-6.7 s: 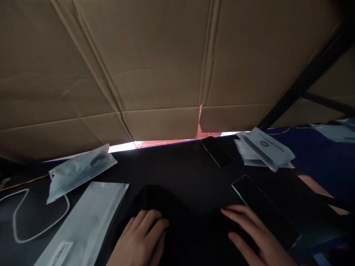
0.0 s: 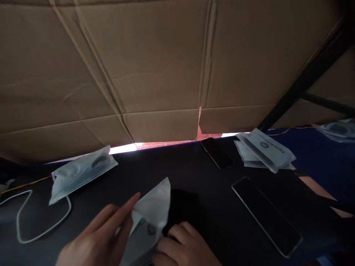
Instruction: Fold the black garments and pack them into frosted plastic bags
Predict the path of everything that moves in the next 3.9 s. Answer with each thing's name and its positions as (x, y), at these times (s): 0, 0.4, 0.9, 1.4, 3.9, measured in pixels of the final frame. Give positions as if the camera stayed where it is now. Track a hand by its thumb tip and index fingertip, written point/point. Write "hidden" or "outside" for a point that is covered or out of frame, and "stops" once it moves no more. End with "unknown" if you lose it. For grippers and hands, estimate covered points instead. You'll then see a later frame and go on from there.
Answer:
black garment: (186, 214) (187, 218) (181, 224) (161, 229) (169, 238)
frosted plastic zip bag: hidden (143, 214) (146, 219) (153, 221) (169, 234)
right hand: (157, 249)/(159, 261) (180, 243)/(177, 225) (163, 244)/(161, 243) (149, 244)/(149, 243) (200, 219)/(192, 216)

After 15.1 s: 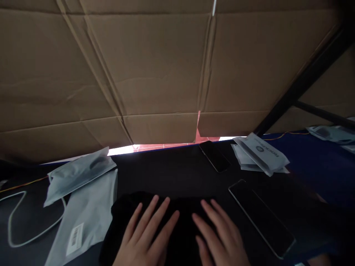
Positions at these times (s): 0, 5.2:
frosted plastic zip bag: (86, 218) (97, 211)
left hand: (157, 234)/(176, 211) (125, 222)/(123, 228)

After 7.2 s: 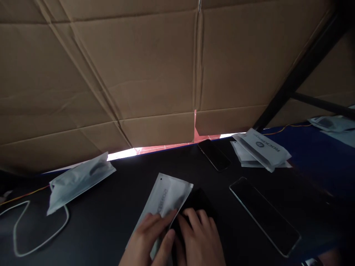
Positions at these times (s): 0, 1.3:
black garment: (193, 218) (174, 235)
right hand: (173, 229)/(175, 220) (164, 264)/(155, 247)

